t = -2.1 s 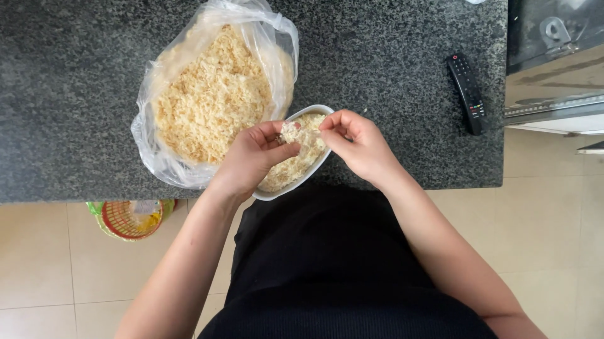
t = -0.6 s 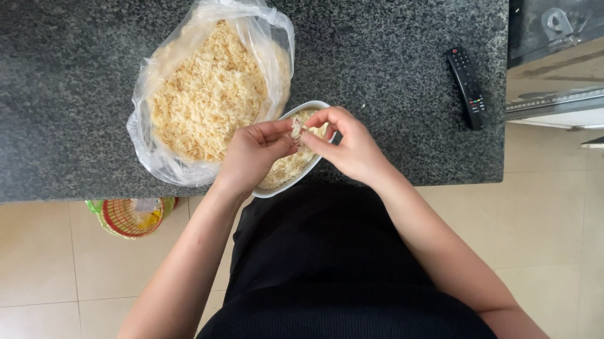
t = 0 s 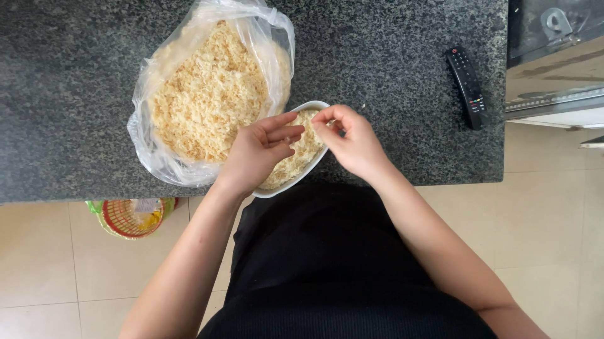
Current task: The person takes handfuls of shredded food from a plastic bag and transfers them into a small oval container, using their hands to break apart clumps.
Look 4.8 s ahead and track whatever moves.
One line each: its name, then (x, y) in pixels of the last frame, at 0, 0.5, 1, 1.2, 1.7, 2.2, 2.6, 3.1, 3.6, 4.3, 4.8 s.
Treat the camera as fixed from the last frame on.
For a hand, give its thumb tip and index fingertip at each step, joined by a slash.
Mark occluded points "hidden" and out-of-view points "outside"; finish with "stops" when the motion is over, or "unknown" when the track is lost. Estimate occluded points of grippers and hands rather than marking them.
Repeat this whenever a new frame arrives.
clump of pale shredded food: hidden hidden hidden hidden hidden hidden (172, 92) (213, 92) (237, 108) (271, 138) (272, 144)
left hand: (289, 150)/(296, 116) (280, 147)/(272, 102) (192, 145)/(181, 128) (165, 132)/(130, 117) (151, 92)/(159, 80) (148, 76)/(141, 70) (171, 95)/(179, 91) (204, 88)/(215, 76) (229, 106)/(247, 81) (276, 131)/(288, 130) (287, 144)/(293, 144)
right hand: (315, 127)/(315, 123) (320, 127)/(320, 121) (325, 128)/(324, 124) (322, 128)/(322, 124) (322, 123)/(321, 120) (339, 130)/(338, 125) (324, 137)/(321, 132) (302, 129)/(302, 122) (284, 122)/(288, 116) (292, 134)/(292, 131) (297, 149)/(301, 147)

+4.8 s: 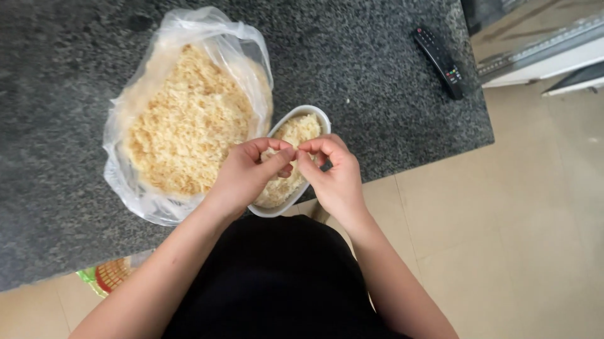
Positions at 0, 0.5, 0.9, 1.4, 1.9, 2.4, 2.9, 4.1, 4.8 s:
clump of pale shredded food: (274, 157) (276, 164) (273, 160) (271, 159) (265, 165) (264, 166) (268, 164) (265, 161) (266, 158)
left hand: (289, 154)/(293, 154) (285, 153)/(294, 153) (290, 155)/(295, 157) (290, 159)/(291, 158) (288, 159)/(288, 159) (286, 161)/(285, 161) (288, 164)/(282, 159) (286, 159)/(280, 156) (286, 153)/(282, 150)
right hand: (299, 156)/(302, 154) (314, 153)/(314, 154) (304, 160)/(307, 156) (302, 154)/(302, 149) (299, 158)/(299, 154) (296, 162)/(297, 159) (297, 162)/(297, 159) (294, 160)/(296, 156) (299, 152)/(300, 148)

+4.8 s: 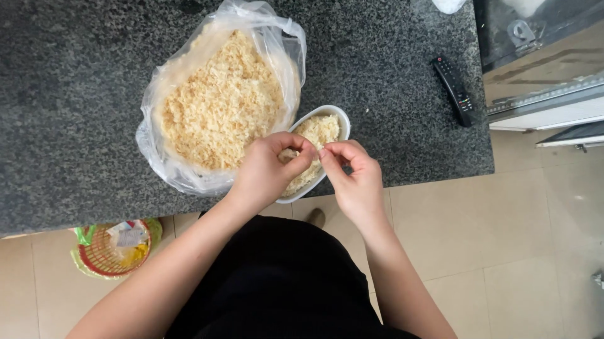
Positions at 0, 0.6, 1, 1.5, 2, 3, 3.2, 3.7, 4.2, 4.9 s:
clump of pale shredded food: (291, 155) (296, 159) (300, 160) (290, 161) (290, 166) (282, 165) (284, 165) (283, 161) stops
left hand: (312, 153)/(307, 150) (317, 160)/(310, 159) (318, 167)/(316, 163) (314, 162)/(300, 164) (291, 144)/(308, 144) (296, 158)/(299, 148) (300, 158)/(303, 149) (298, 157)/(299, 147) (302, 162)/(299, 145) (279, 138)/(292, 136)
right hand: (323, 154)/(324, 151) (323, 161)/(325, 157) (338, 146)/(337, 146) (340, 142)/(333, 142) (325, 152)/(321, 150) (310, 160)/(314, 157) (311, 160)/(315, 157) (312, 161)/(316, 159) (313, 162)/(316, 159) (318, 158)/(321, 153)

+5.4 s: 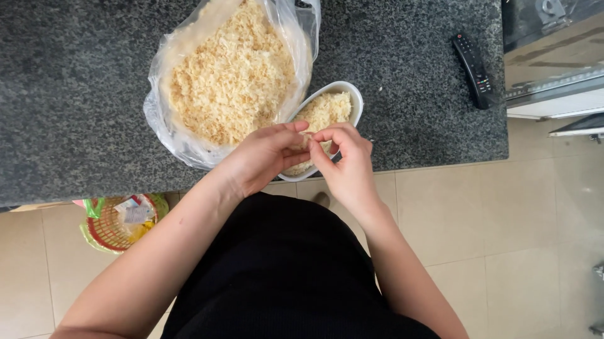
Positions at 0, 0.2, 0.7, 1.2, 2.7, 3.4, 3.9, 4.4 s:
left hand: (298, 135)/(307, 130) (298, 140)/(304, 129) (300, 140)/(308, 126) (300, 141)/(303, 125) (309, 142)/(310, 145) (310, 139)/(312, 142) (307, 139)/(310, 142) (303, 135)/(308, 148)
right hand: (312, 144)/(316, 140) (325, 136)/(331, 134) (315, 143)/(317, 137) (317, 145)/(321, 141) (321, 141)/(324, 139) (325, 138)/(326, 133) (320, 140)/(325, 131) (313, 142)/(315, 131)

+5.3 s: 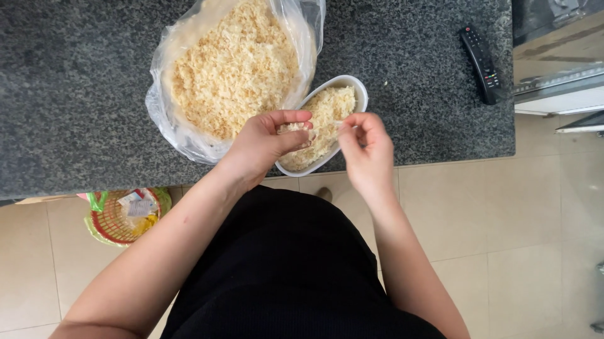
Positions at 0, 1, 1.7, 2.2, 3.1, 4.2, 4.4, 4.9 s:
clump of pale shredded food: (297, 132) (296, 131) (296, 132) (290, 131) (287, 133) (297, 144) (296, 143) (296, 136)
left hand: (308, 135)/(312, 120) (309, 135)/(310, 118) (309, 134)/(311, 122) (307, 137)/(308, 119) (306, 136)/(308, 118) (303, 125)/(311, 133) (295, 121)/(312, 128) (298, 138)/(304, 116)
right hand: (341, 127)/(344, 126) (328, 129)/(332, 128) (319, 138)/(323, 132) (327, 131)/(331, 124) (328, 130)/(330, 129) (321, 132)/(325, 122) (328, 126)/(331, 124) (323, 135)/(326, 132)

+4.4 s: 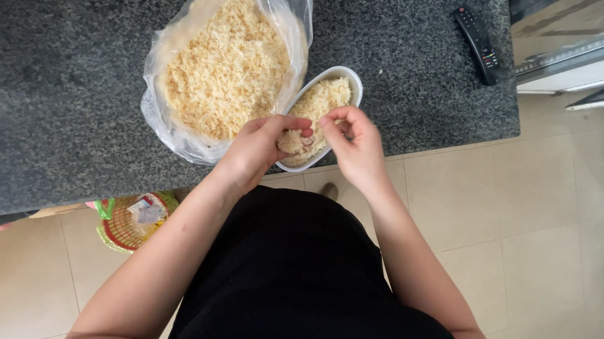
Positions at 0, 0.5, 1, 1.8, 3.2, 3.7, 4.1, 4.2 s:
clump of pale shredded food: (292, 142) (291, 135) (292, 128) (295, 139) (282, 135) stops
left hand: (288, 120)/(307, 125) (293, 137)/(298, 114) (289, 127)/(295, 110) (300, 129)/(306, 132) (303, 137)/(298, 135) (300, 133)/(301, 137) (306, 137)/(303, 137) (305, 136)/(303, 137)
right hand: (323, 123)/(325, 121) (317, 132)/(321, 129) (303, 144)/(309, 131) (310, 133)/(315, 130) (309, 135)/(313, 132) (325, 125)/(326, 123) (314, 135)/(317, 134) (319, 131)/(320, 130)

